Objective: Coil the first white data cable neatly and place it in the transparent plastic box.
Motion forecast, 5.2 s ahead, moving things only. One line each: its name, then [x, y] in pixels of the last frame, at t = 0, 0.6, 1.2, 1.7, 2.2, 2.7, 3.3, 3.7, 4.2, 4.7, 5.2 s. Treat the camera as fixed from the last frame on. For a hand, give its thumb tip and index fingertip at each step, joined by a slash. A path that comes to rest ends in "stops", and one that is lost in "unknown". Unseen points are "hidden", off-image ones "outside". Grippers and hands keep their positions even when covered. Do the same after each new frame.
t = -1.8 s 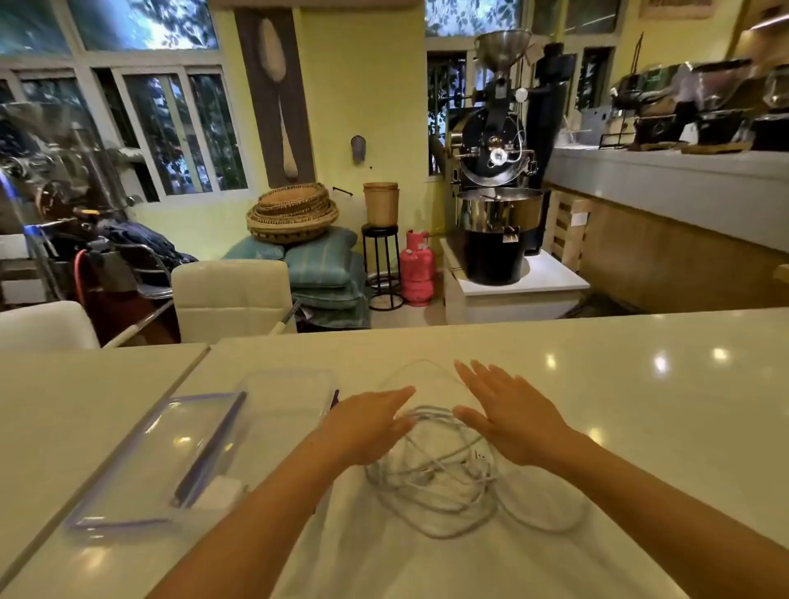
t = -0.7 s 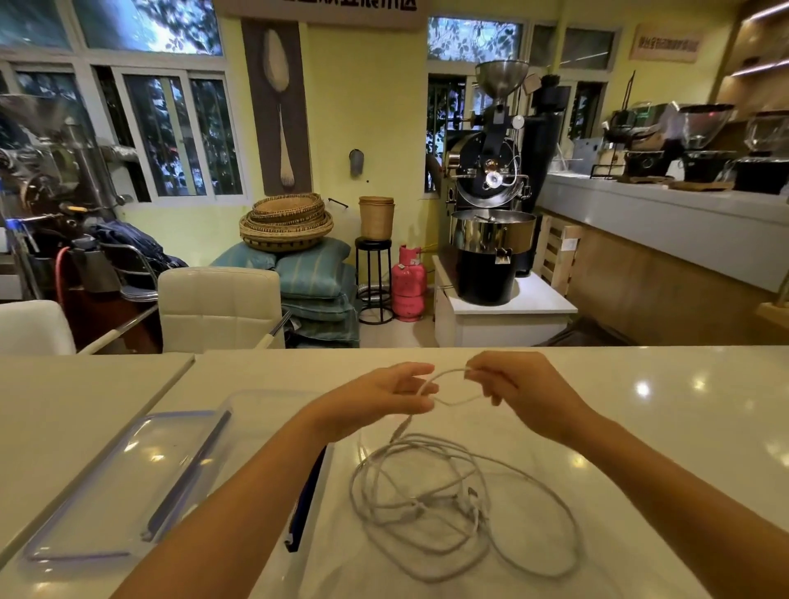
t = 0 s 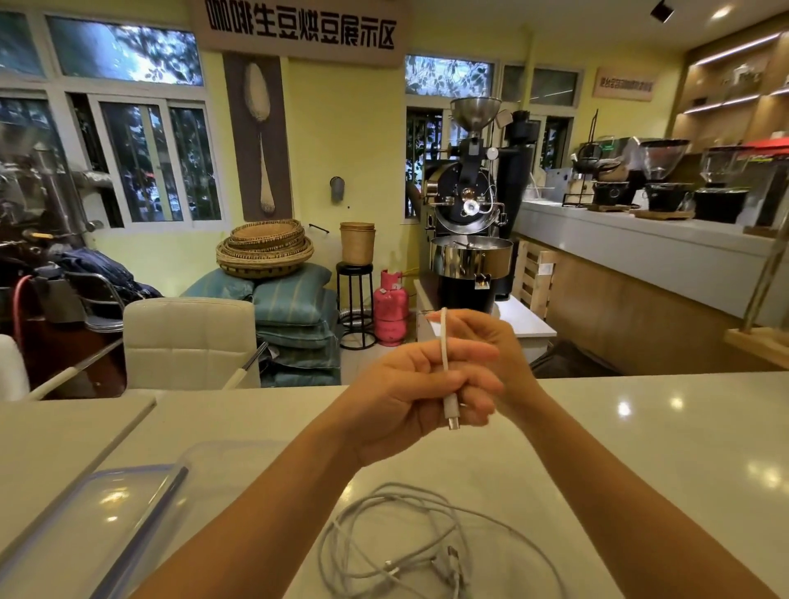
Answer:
white data cable: [446, 364] [394, 410] [431, 348] [428, 340] [418, 342] [436, 364] [389, 368] [381, 414] [411, 369] [377, 357] [429, 388]
left hand: [470, 375]/[501, 359] [388, 344]/[409, 314] [432, 359]/[469, 410] [418, 356]/[442, 376] [404, 336]/[426, 333] [449, 381]/[478, 396] [411, 330]/[432, 351] [385, 366]/[397, 374] [413, 340]/[448, 399] [399, 324]/[414, 353] [447, 368]/[453, 432]
right hand: [444, 324]/[428, 332] [404, 427]/[381, 432] [432, 318]/[440, 318] [445, 289]/[447, 297] [440, 286]/[445, 295] [441, 294]/[449, 307] [378, 412]/[365, 411] [403, 405]/[404, 413] [409, 299]/[419, 309] [385, 405]/[373, 425] [431, 333]/[436, 330]

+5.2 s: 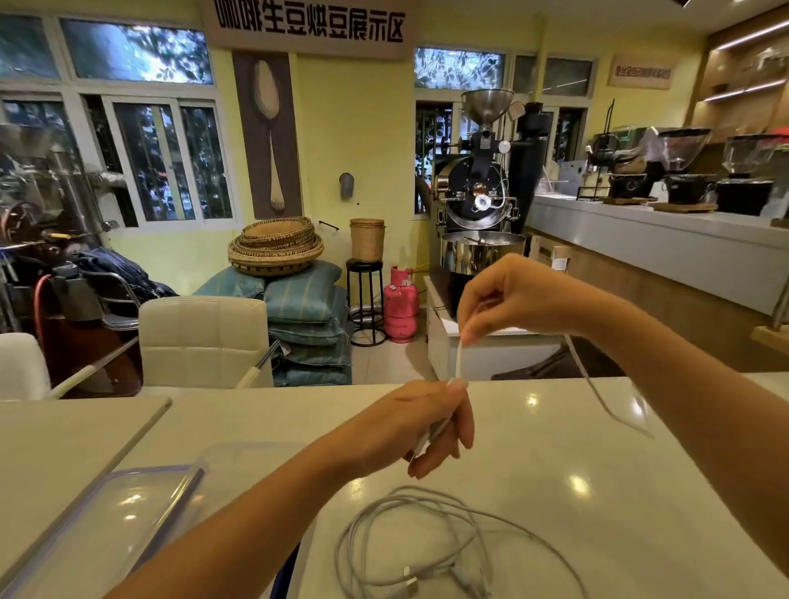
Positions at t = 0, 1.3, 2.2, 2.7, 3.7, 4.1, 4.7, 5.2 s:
white data cable: [451, 395] [447, 385] [398, 351] [429, 395] [411, 369] [407, 362] [394, 367] [399, 374]
left hand: [470, 375]/[477, 442] [473, 374]/[477, 436] [420, 349]/[419, 380] [449, 387]/[434, 425] [409, 338]/[412, 367] [405, 330]/[396, 357] [389, 334]/[409, 362] [386, 336]/[385, 369]
right hand: [452, 337]/[457, 334] [444, 339]/[453, 342] [430, 400]/[416, 409] [447, 346]/[439, 355] [417, 327]/[408, 334] [415, 340]/[387, 352] [389, 364]/[379, 360] [397, 376]/[393, 345]

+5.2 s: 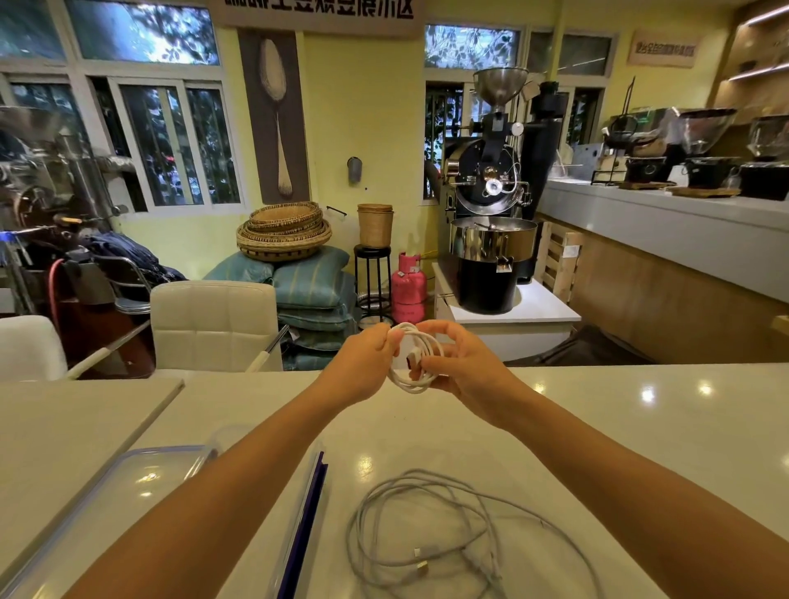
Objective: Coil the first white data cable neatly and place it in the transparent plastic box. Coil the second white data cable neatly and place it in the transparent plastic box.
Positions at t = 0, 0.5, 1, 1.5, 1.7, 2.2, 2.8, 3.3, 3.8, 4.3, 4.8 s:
white data cable: [413, 358] [408, 367] [341, 411] [252, 460] [239, 480] [238, 494] [240, 496] [239, 499] [246, 489] stops
grayish-white data cable: [469, 529] [469, 529] [469, 529] [469, 529] [469, 529] [469, 529] [469, 529] [469, 529] [469, 529] [469, 529] [476, 560]
left hand: [400, 321]/[398, 353] [403, 335]/[402, 368] [338, 386]/[334, 400] [254, 432]/[252, 444] [243, 451]/[242, 458] [237, 453]/[242, 462] [243, 468]/[234, 474] [234, 469]/[232, 465] [239, 449]/[240, 451] [369, 434]/[373, 424] [422, 487]/[419, 468]
right hand: [411, 360]/[407, 329] [411, 339]/[404, 353] [354, 388]/[356, 396] [271, 444]/[274, 442] [262, 471]/[262, 471] [268, 491]/[261, 495] [258, 500]/[266, 501] [257, 496]/[255, 480] [263, 461]/[248, 450] [405, 411]/[392, 397] [460, 497]/[457, 484]

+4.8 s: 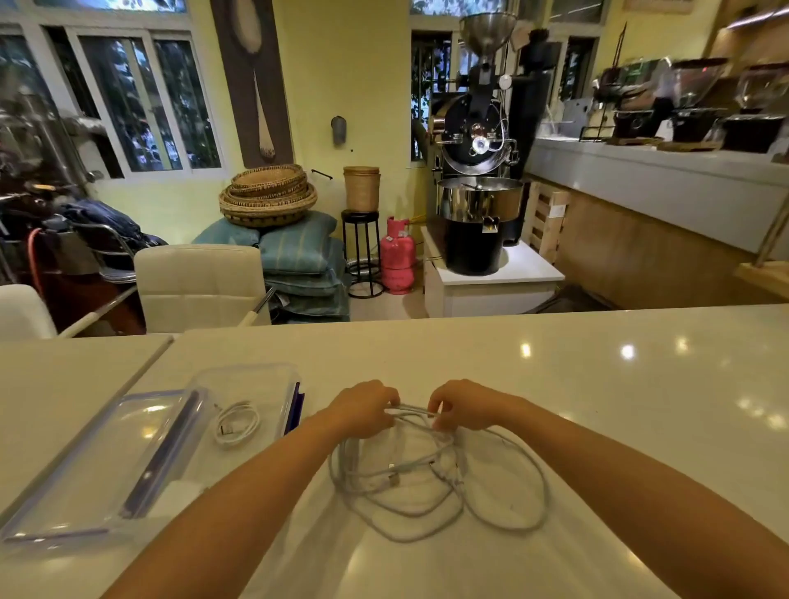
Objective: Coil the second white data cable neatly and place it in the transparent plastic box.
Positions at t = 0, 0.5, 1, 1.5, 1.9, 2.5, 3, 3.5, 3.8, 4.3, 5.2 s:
grayish-white data cable: [438, 463] [463, 370] [456, 234] [472, 262] [472, 295] [486, 223] [409, 242] [412, 173] [352, 255] [391, 221] [389, 199]
left hand: [397, 415]/[396, 401] [392, 299]/[397, 315] [410, 312]/[414, 316] [526, 295]/[504, 261] [473, 332]/[480, 352] [405, 209]/[444, 191] [428, 203]/[452, 201] [440, 198]/[465, 207] [369, 190]/[379, 198] [379, 243]/[394, 256] [410, 184]/[425, 196]
right hand: [430, 421]/[429, 413] [492, 247]/[483, 259] [616, 118]/[597, 129] [500, 159]/[495, 164] [511, 162]/[513, 147] [520, 249]/[507, 258] [374, 302]/[361, 312] unknown

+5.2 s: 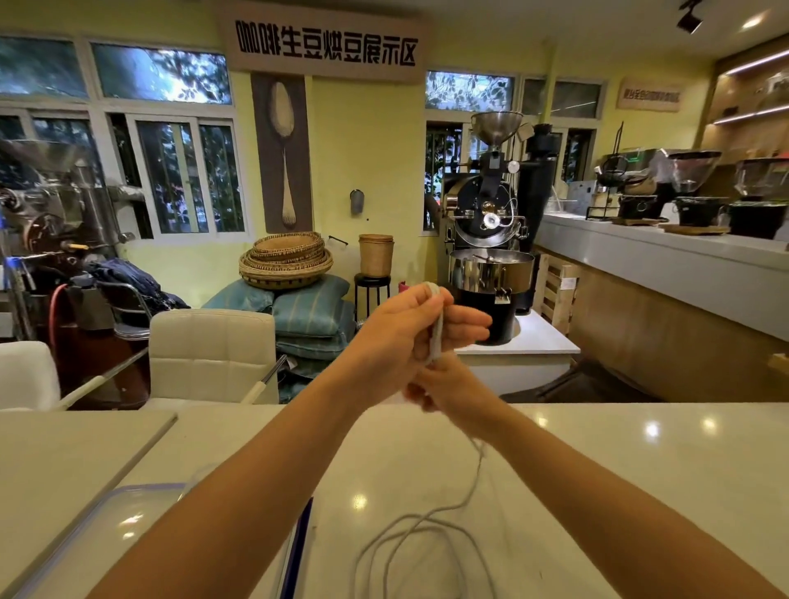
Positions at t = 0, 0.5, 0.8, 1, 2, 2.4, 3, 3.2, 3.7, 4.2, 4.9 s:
grayish-white data cable: [435, 333] [401, 362] [431, 364] [451, 377] [389, 365] [442, 350] [387, 343] [372, 341] [442, 366] [418, 342] [418, 394]
left hand: [444, 293]/[461, 310] [410, 326]/[416, 344] [427, 348]/[438, 368] [449, 363]/[470, 384] [399, 325]/[403, 339] [447, 334]/[466, 361] [411, 303]/[415, 320] [394, 296]/[398, 311] [454, 340]/[467, 377] [431, 300]/[448, 328] [441, 360]/[458, 384]
right hand: [399, 357]/[403, 378] [412, 390]/[436, 404] [433, 326]/[442, 340] [446, 308]/[461, 312] [415, 399]/[419, 417] [442, 307]/[453, 306] [386, 390]/[371, 408] [383, 399]/[380, 412] [443, 303]/[458, 310] [376, 414]/[371, 441] [423, 385]/[429, 386]

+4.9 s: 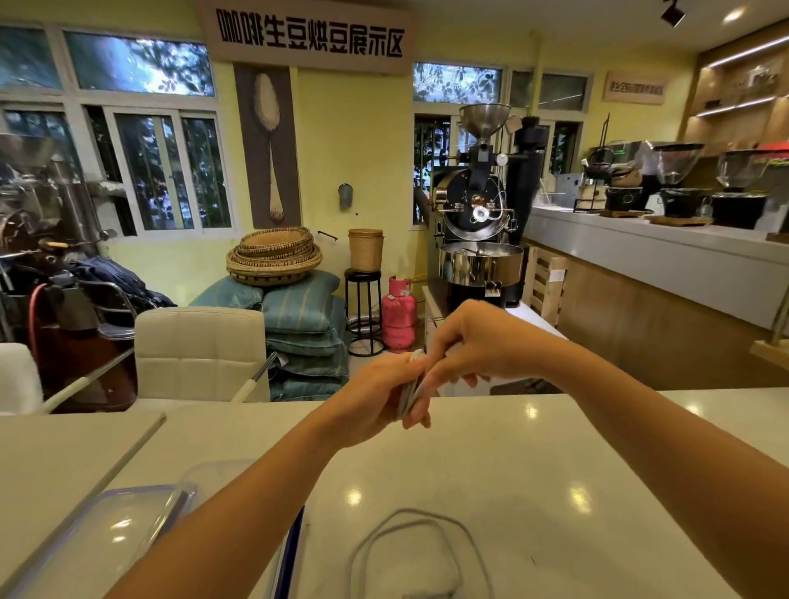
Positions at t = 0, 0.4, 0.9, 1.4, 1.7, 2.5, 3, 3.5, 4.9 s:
grayish-white data cable: [411, 389] [428, 380] [424, 377] [433, 380] [442, 379] [442, 369] [433, 372] [427, 377] [412, 395]
left hand: [433, 354]/[450, 378] [434, 368]/[435, 376] [418, 348]/[432, 362] [430, 345]/[431, 366] [441, 354]/[445, 348] [432, 346]/[427, 346] [422, 344]/[416, 345] [417, 338]/[416, 349] [406, 366]/[402, 365]
right hand: [416, 380]/[422, 381] [420, 358]/[433, 359] [421, 338]/[433, 345] [430, 340]/[441, 346] [439, 335]/[446, 339] [459, 317]/[462, 339] [441, 329]/[430, 353] [423, 354]/[414, 358] [414, 398]/[411, 386]

